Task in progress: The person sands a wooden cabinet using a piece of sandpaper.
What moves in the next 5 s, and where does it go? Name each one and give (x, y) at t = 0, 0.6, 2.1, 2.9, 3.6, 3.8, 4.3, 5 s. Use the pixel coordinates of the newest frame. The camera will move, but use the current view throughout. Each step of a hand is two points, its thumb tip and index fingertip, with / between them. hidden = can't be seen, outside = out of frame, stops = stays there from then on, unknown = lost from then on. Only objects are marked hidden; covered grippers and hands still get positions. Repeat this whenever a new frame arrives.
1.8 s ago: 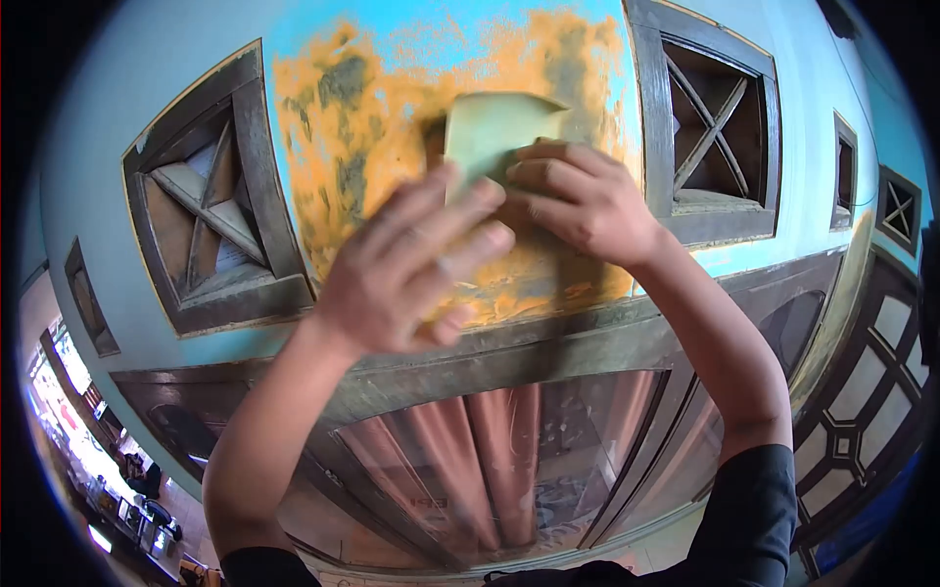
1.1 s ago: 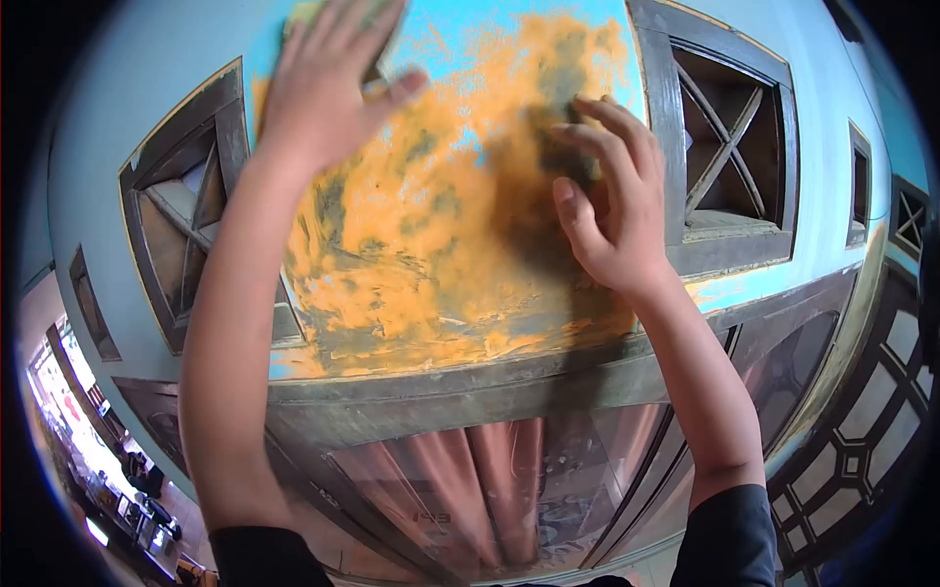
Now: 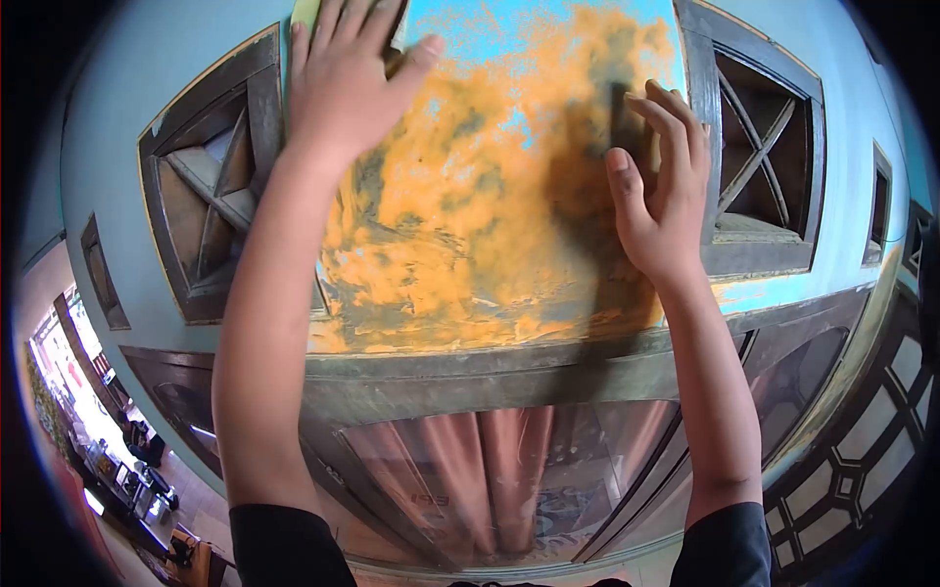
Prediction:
pale green sandpaper sheet: (347, 23) hidden (498, 160) (363, 87) (389, 270) (415, 313) (399, 315) (323, 367)
left hand: (451, 58)/outside (539, 195)/(552, 100) (556, 199)/(585, 138) (459, 124)/(470, 59) (464, 329)/(448, 253) (483, 355)/(457, 279) (462, 355)/(432, 284) (363, 380)/(328, 336)
right hand: (617, 151)/(632, 98) (623, 149)/(646, 96) (624, 161)/(642, 108) (617, 166)/(638, 111) (594, 305)/(598, 249) (585, 349)/(599, 298) (578, 361)/(600, 313) (572, 369)/(602, 317)

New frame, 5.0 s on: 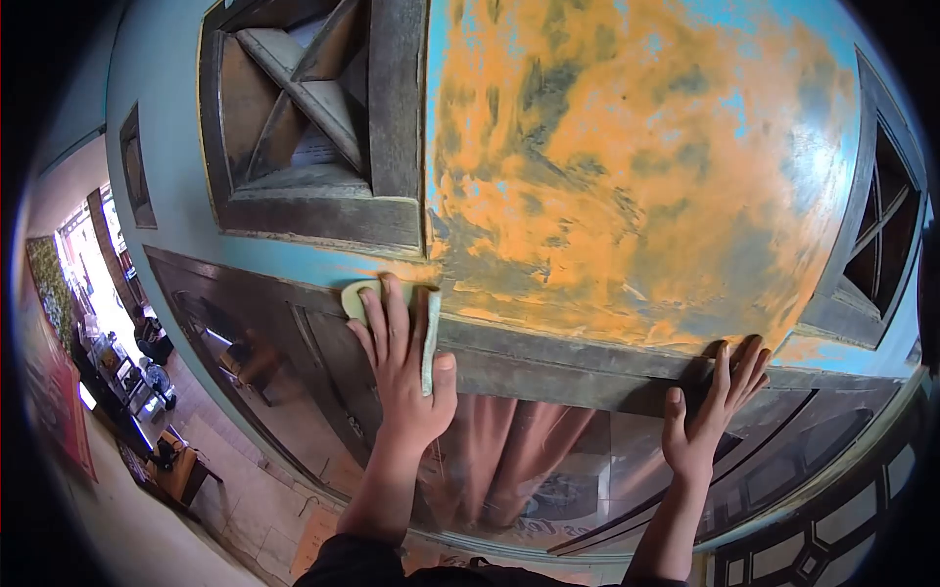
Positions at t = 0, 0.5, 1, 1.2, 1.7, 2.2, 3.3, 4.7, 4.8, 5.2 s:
pale green sandpaper sheet: (397, 323) (426, 58) (503, 250) (457, 159) (543, 285) (606, 298) (608, 85) (473, 153) (475, 118) (482, 163)
left hand: (450, 351)/(410, 283) (503, 110)/(502, 21) (545, 319)/(560, 242) (539, 252)/(534, 164) (583, 368)/(607, 295) (562, 352)/(554, 355) (439, 333)/(427, 273) (430, 343)/(426, 287) stops
right hand: (677, 386)/(724, 340) (673, 386)/(721, 342) (698, 366)/(732, 319) (723, 291)/(750, 233) (720, 292)/(747, 236) (566, 419)/(560, 336) (490, 201)/(492, 102) (418, 275)/(408, 166) (421, 248)/(412, 130) (441, 271)/(438, 152)

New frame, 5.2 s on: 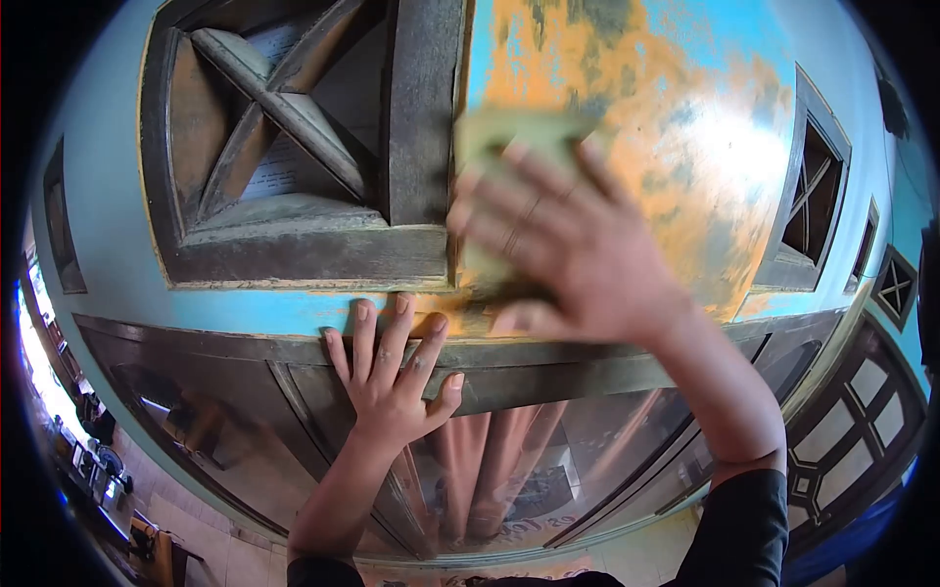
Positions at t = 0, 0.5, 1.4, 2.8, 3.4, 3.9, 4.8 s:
pale green sandpaper sheet: (529, 188) (656, 184) (627, 319) (736, 312) (731, 324) (721, 336) (739, 329)
left hand: (452, 372)/(438, 317) (453, 374)/(430, 316) (460, 376)/(428, 314) (535, 374)/(506, 316) (641, 364)/(620, 310) (663, 356)/(649, 295) (668, 358)/(657, 307)
right hand: (494, 296)/(475, 176) (555, 287)/(573, 189) (589, 371)/(616, 297) (706, 337)/(730, 297) (691, 348)/(720, 311) (695, 364)/(719, 321) (720, 352)/(741, 315)

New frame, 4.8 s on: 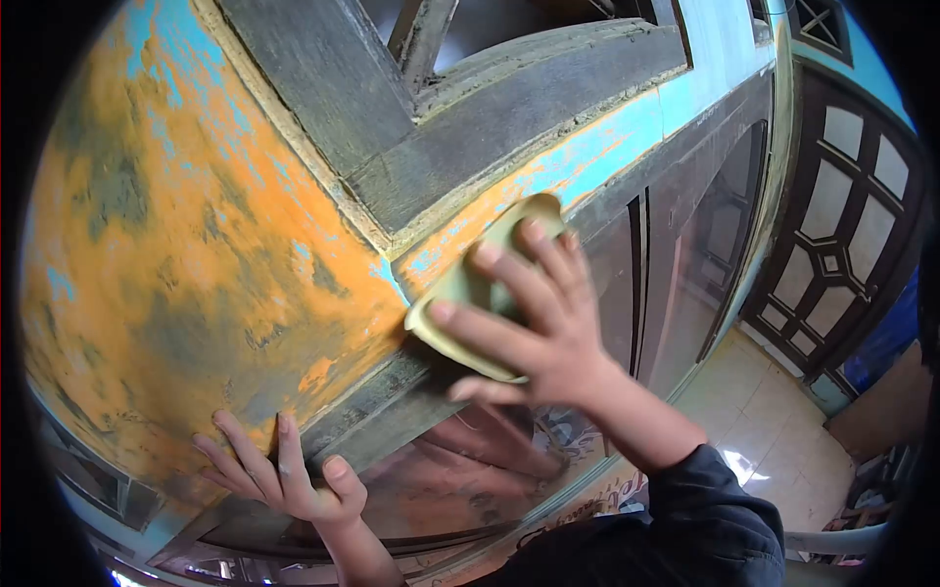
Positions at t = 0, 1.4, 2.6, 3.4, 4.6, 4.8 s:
pale green sandpaper sheet: (492, 291) (561, 225) (261, 412) (269, 450) (256, 453) (259, 455)
left hand: (329, 460)/(272, 405) (331, 464)/(282, 414) (179, 469)/(131, 417) (175, 469)/(129, 424) (159, 468)/(131, 426) (159, 467)/(131, 427)
right hand: (467, 361)/(474, 265) (473, 310)/(513, 197) (287, 481)/(237, 436) (274, 482)/(230, 441) (272, 498)/(230, 462) unknown

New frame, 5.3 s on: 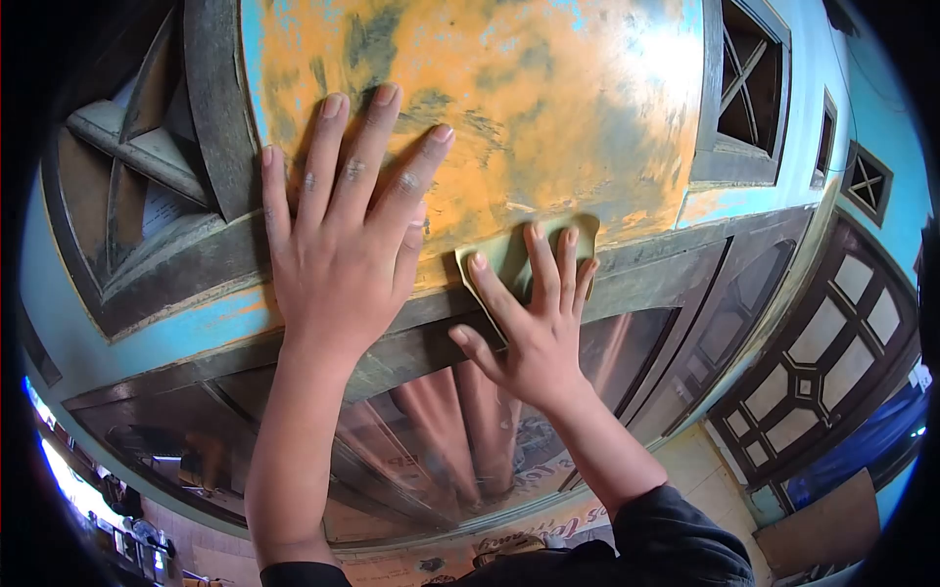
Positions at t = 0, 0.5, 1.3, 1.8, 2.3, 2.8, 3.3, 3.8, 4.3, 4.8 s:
pale green sandpaper sheet: (526, 270) (529, 278) (606, 239) (582, 265) (656, 179) (555, 94) (554, 92) (550, 102) (546, 92) (549, 94)
left hand: (404, 202)/(432, 136) (412, 203)/(430, 139) (452, 221)/(430, 134) (471, 229)/(447, 135) (455, 242)/(452, 160) (623, 246)/(623, 152) (590, 192)/(623, 101) (585, 236)/(630, 149) (601, 256)/(604, 159) (623, 263)/(596, 164)
right hand: (456, 329)/(464, 262) (466, 332)/(475, 266) (551, 290)/(570, 219) (536, 312)/(546, 245) (629, 221)/(634, 177) (590, 185)/(577, 160) (625, 164)/(623, 136) (658, 139)/(665, 111) (667, 136)/(668, 108) (660, 141)/(663, 112)

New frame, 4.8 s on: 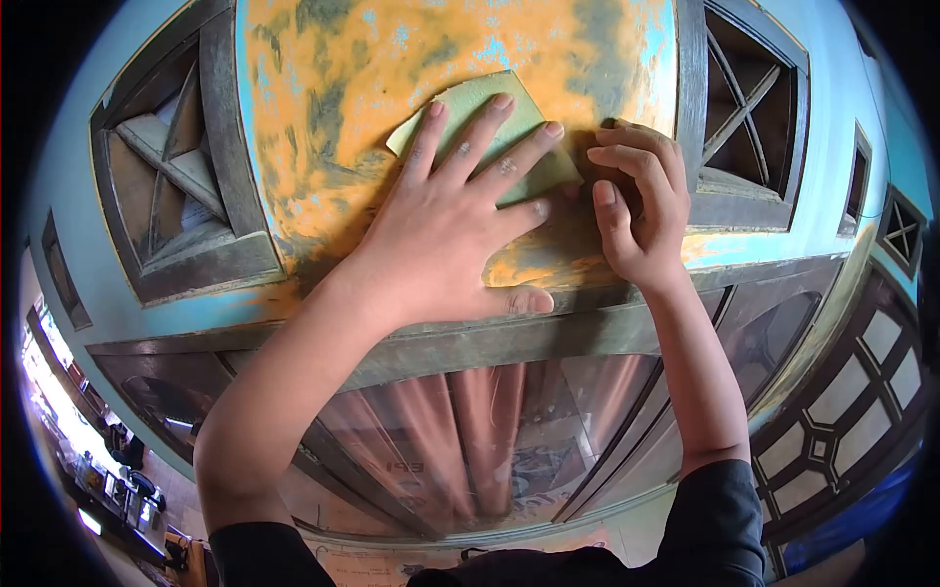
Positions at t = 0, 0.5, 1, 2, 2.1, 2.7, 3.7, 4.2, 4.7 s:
pale green sandpaper sheet: (482, 144) (482, 154) (467, 248) (440, 245) (443, 243) (455, 291) (467, 295) (485, 283) (349, 327)
left hand: (544, 307)/(533, 209) (548, 295)/(544, 212) (534, 335)/(542, 258) (536, 307)/(510, 224) (542, 305)/(511, 222) (546, 326)/(508, 254) (550, 328)/(520, 258) (561, 330)/(541, 260) (443, 350)/(381, 295)

